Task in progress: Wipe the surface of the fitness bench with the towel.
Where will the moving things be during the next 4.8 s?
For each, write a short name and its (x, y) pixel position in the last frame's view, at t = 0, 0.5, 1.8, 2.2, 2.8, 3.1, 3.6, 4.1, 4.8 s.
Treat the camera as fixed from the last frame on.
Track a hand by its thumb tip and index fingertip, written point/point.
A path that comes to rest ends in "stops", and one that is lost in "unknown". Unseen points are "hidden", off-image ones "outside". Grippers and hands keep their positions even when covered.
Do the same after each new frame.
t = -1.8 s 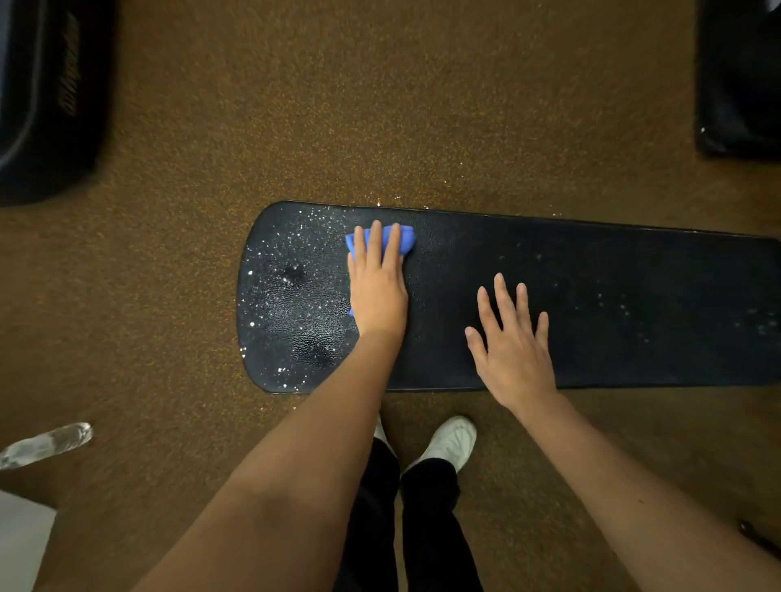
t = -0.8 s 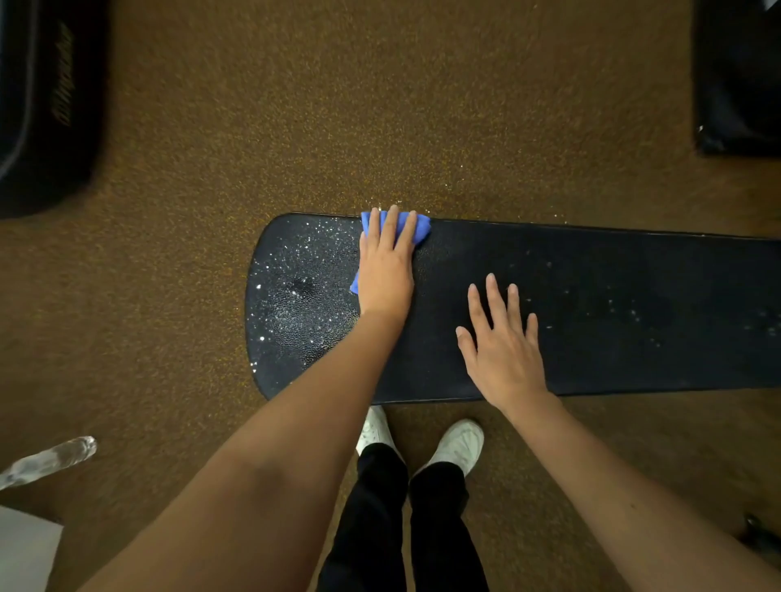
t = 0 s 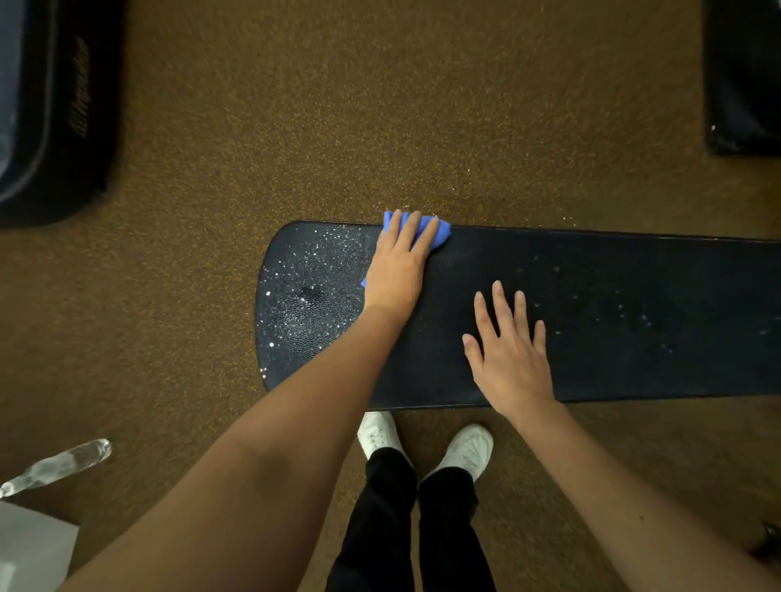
blue folded towel: (405, 245) (394, 247) (338, 241) (355, 236) (328, 241) (310, 249) (303, 259) (300, 241) (298, 276)
left hand: (416, 250)/(424, 220) (403, 256)/(409, 216) (263, 300)/(248, 276) (268, 316)/(250, 295) (271, 321)/(254, 303) (275, 323)/(255, 304) (272, 324)/(251, 303) (274, 331)/(251, 313) (273, 332)/(250, 316)
right hand: (466, 334)/(482, 289) (459, 336)/(475, 288) (316, 266)/(320, 227) (340, 257)/(338, 216) (333, 263)/(309, 221) (317, 276)/(292, 239) (324, 285)/(279, 251) (318, 277)/(279, 242) (321, 291)/(273, 282)

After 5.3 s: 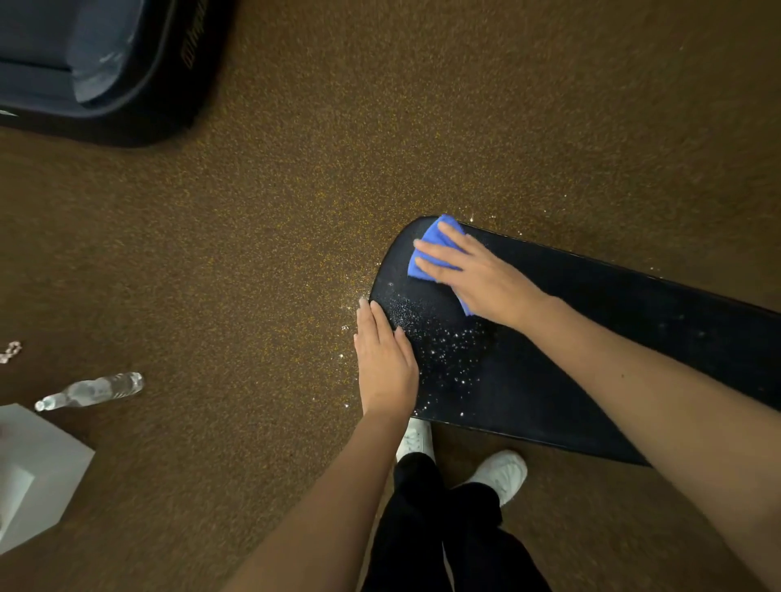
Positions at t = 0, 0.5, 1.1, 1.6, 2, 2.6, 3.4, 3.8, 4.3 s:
blue folded towel: (448, 261) (506, 275) (511, 274) (502, 268) (494, 269) (449, 246) (420, 301) (408, 289) (393, 315)
left hand: (395, 326)/(370, 299) (400, 322)/(375, 293) (401, 325)/(377, 296) (403, 325)/(378, 299) (404, 325)/(380, 298) (393, 344)/(371, 312) (392, 304)/(370, 273) (431, 284)/(403, 257) (411, 298)/(389, 273)
right hand: (460, 287)/(423, 261) (508, 301)/(487, 256) (502, 295)/(493, 255) (492, 288)/(486, 246) (490, 300)/(474, 254) (455, 281)/(427, 239) (450, 321)/(422, 304) (520, 360)/(521, 314) (516, 363)/(520, 315)

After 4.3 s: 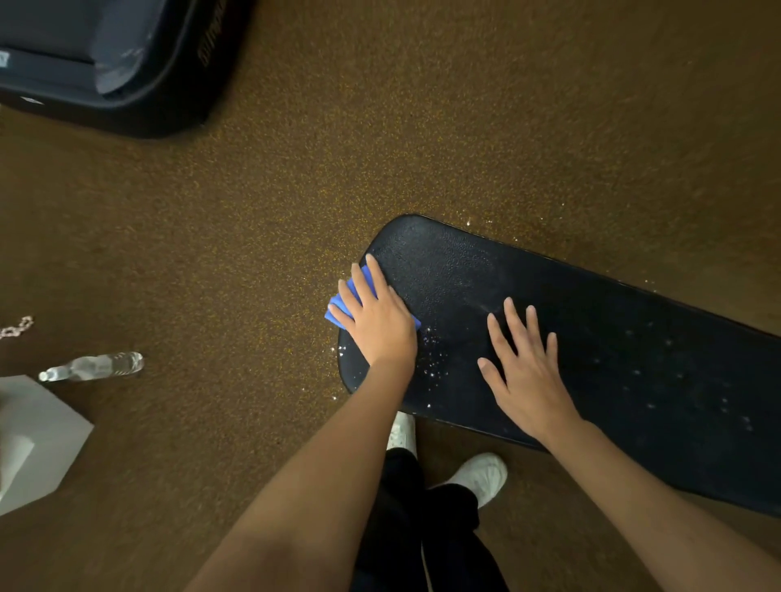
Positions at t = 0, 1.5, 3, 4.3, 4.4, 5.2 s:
blue folded towel: (369, 306) (407, 384) (362, 338) (457, 389) (428, 389) (382, 382)
left hand: (386, 290)/(368, 266) (426, 384)/(408, 352) (367, 323)/(347, 298) (479, 391)/(470, 353) (445, 388)/(433, 352) (382, 367)/(354, 353)
right hand: (482, 359)/(490, 313) (481, 362)/(491, 316) (485, 365)/(494, 318) (516, 388)/(527, 345) (518, 393)/(529, 349) (520, 397)/(531, 350)

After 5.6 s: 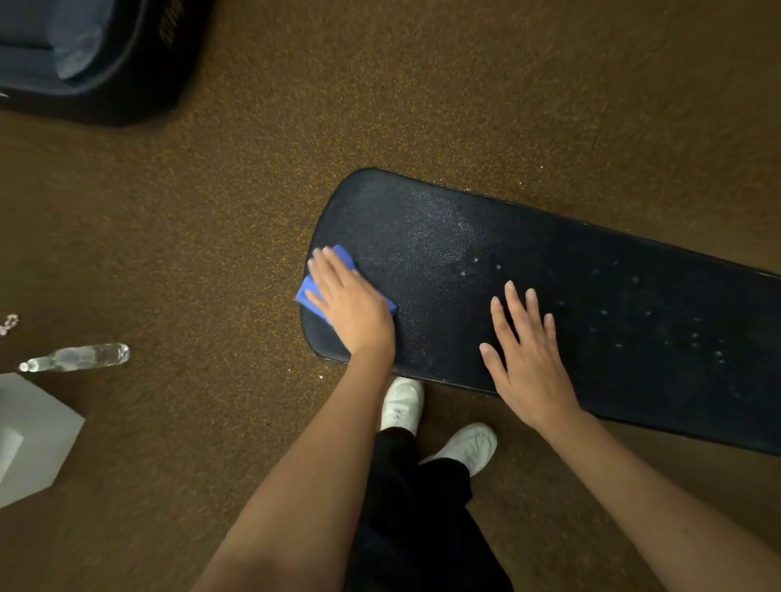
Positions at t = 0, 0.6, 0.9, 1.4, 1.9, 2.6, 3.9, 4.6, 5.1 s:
blue folded towel: (342, 293) (395, 286) (426, 324) (434, 255) (470, 240) (486, 278) (512, 277) (608, 268) (617, 306)
left hand: (350, 275)/(323, 252) (418, 276)/(400, 251) (450, 325)/(438, 287) (454, 253)/(451, 220) (491, 236)/(494, 200) (509, 269)/(514, 241) (481, 231)/(482, 207) (516, 258)/(518, 233) (512, 277)/(538, 243)
right hand: (484, 345)/(494, 298) (492, 338)/(508, 294) (503, 339)/(524, 299) (499, 334)/(521, 294) (499, 330)/(522, 292) (520, 326)/(546, 289) (486, 290)/(488, 238) (586, 264)/(598, 231) (593, 304)/(623, 263)

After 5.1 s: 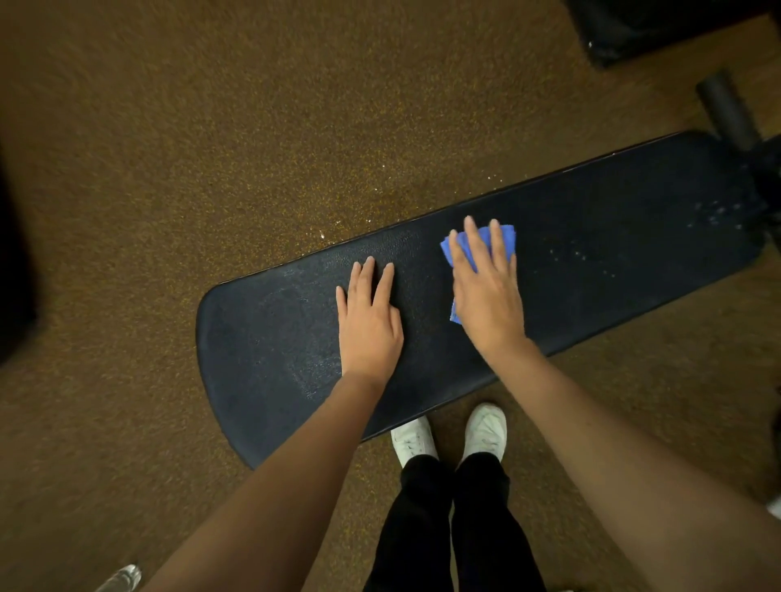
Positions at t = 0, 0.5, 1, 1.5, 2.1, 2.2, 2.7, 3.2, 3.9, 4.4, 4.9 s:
blue folded towel: (481, 269) (500, 287) (522, 332) (517, 341) (486, 303) (487, 294) (492, 278) (519, 243) (592, 223) (595, 239) (577, 252)
left hand: (384, 303)/(385, 262) (388, 310)/(389, 269) (403, 318)/(407, 276) (419, 321)/(414, 272) (421, 316)/(407, 271) (434, 308)/(417, 268) (524, 268)/(493, 244) (537, 243)/(535, 205) (618, 233)/(617, 197) (625, 248)/(615, 217) (599, 258)/(597, 224)
right hand: (464, 277)/(461, 233) (481, 298)/(482, 250) (497, 344)/(502, 293) (496, 370)/(493, 306) (480, 329)/(455, 274) (486, 290)/(456, 249) (611, 309)/(610, 261) (614, 304)/(628, 255) (643, 293)/(673, 244) (645, 293)/(683, 241) (651, 296)/(690, 240)

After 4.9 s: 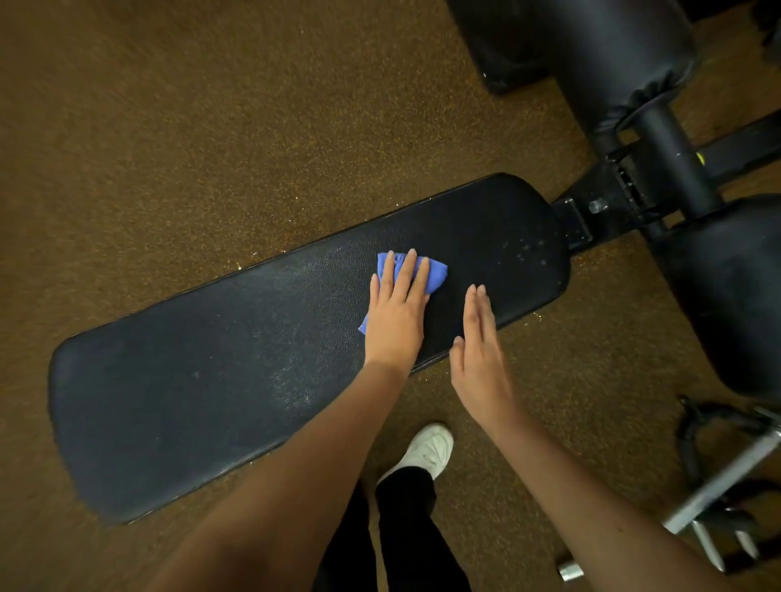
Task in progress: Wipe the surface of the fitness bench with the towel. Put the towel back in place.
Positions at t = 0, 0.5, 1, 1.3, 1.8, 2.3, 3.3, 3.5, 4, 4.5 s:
blue folded towel: (403, 292) (425, 325) (490, 301) (468, 297) (474, 250) (499, 230) (511, 297) (503, 312) (494, 336) outside
left hand: (420, 297)/(420, 263) (412, 303)/(407, 279) (374, 261)/(369, 238) (382, 252)/(380, 229) (411, 259)/(409, 236) (426, 260)/(424, 237) (506, 272)/(510, 240) (504, 292)/(500, 257) (506, 303)/(500, 282) outside
right hand: (456, 333)/(475, 282) (424, 351)/(441, 292) (465, 318)/(474, 261) (450, 311)/(439, 261) (454, 265)/(445, 217) (477, 236)/(475, 188) (529, 301)/(567, 288) (507, 317)/(542, 308) (518, 344)/(561, 325) outside

